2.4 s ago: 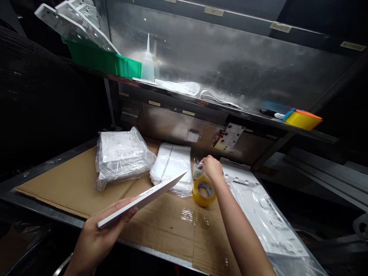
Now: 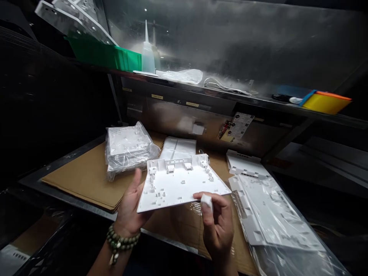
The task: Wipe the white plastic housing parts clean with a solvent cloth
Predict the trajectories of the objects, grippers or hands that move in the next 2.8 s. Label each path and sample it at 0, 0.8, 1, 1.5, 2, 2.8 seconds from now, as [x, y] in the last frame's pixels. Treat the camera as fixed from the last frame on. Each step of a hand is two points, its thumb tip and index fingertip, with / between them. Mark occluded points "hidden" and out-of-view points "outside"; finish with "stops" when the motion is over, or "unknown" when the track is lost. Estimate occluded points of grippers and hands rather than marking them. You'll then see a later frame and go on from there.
white plastic housing panel: [181, 184] [170, 182] [168, 183] [152, 187] [150, 201] [162, 202]
small white cloth: [206, 201] [156, 221] [168, 212] [205, 196] [214, 177] [216, 171]
left hand: [142, 167]/[161, 167] [158, 173]/[152, 159] [147, 176]/[149, 164] [123, 174]/[135, 169] [124, 187]/[132, 179] [146, 198]/[136, 176]
right hand: [206, 206]/[206, 197] [158, 225]/[154, 218] [175, 216]/[171, 209] [208, 202]/[204, 196] [218, 180]/[216, 175] [217, 173]/[215, 169]

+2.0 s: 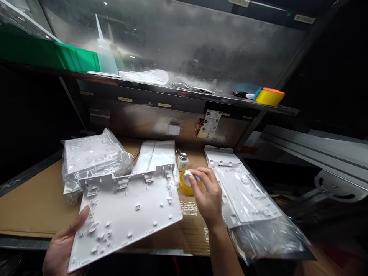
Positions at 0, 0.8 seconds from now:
white plastic housing panel: [128, 215] [138, 214]
left hand: [90, 209]/[102, 196] [117, 215]/[105, 192]

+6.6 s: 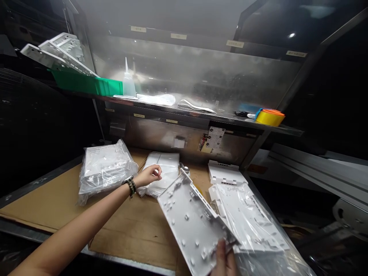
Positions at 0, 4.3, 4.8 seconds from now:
white plastic housing panel: [194, 222] [242, 215] [242, 215]
white plastic housing panel: hidden [168, 233] [139, 221]
left hand: [164, 176]/[163, 174] [131, 213]/[143, 180] unknown
right hand: [214, 236]/[213, 230] [235, 268]/[244, 255] [196, 234]/[196, 220]

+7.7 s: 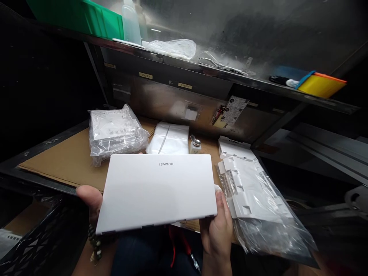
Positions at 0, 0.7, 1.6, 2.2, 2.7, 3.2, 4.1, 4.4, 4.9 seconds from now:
white plastic housing panel: [158, 192] [168, 195] [145, 173] [143, 173] [137, 172] [137, 171] [148, 173] [148, 176] [154, 179]
small white cloth: [217, 189] [234, 196] [203, 139] [198, 139] [205, 138] [199, 139] [156, 172] [164, 171] [187, 158]
left hand: [79, 181]/[131, 184] [149, 201]/[156, 194] [140, 186]/[140, 176] [139, 187]/[140, 178] [134, 186]/[134, 179] [132, 189]/[133, 180] [140, 190]/[145, 181] [143, 191]/[149, 184] [147, 194]/[153, 188]
right hand: [219, 190]/[214, 185] [237, 197]/[232, 191] [202, 137]/[204, 136] [196, 140]/[199, 139] [202, 138]/[204, 136] [198, 140]/[200, 139] [155, 180]/[154, 180] [165, 176]/[162, 175] [188, 160]/[185, 161]

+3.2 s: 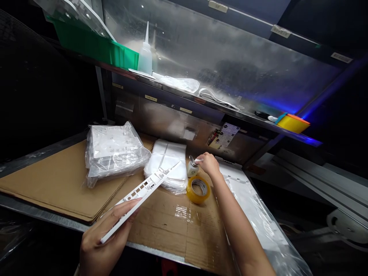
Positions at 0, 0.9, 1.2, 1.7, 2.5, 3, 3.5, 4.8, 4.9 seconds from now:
white plastic housing panel: [141, 196] [152, 199] [152, 201] [158, 205] [166, 206] [168, 207] [166, 197] [131, 200] [131, 201]
small white cloth: [197, 160] [165, 200] [172, 198] [191, 183] [232, 186] [191, 202] [183, 222] [193, 209] [192, 211]
left hand: [133, 217]/[138, 208] [142, 218]/[150, 208] [145, 220]/[155, 211] [149, 223]/[158, 217] [156, 221]/[155, 212] [159, 221]/[162, 214] [145, 188]/[155, 183] [90, 194]/[103, 182] [91, 194]/[103, 183]
right hand: [196, 161]/[198, 160] [164, 208]/[163, 208] [172, 203]/[169, 202] [193, 185]/[190, 186] [229, 180]/[229, 181] [189, 206]/[188, 197] [184, 228]/[182, 220] [195, 214]/[192, 208] [194, 215]/[192, 209]

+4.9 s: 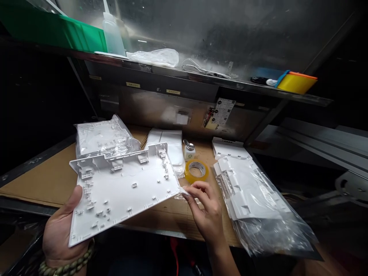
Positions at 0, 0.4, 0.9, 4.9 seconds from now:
white plastic housing panel: [125, 190] [126, 203] [140, 203] [153, 231]
small white cloth: [184, 191] [191, 171] [186, 167] [201, 174]
left hand: [76, 188]/[94, 177] [87, 199]/[101, 193] [102, 203]/[107, 186] [136, 206]/[139, 210]
right hand: [187, 195]/[183, 190] [195, 174]/[192, 169] [192, 166]/[189, 165] [201, 229]/[184, 219]

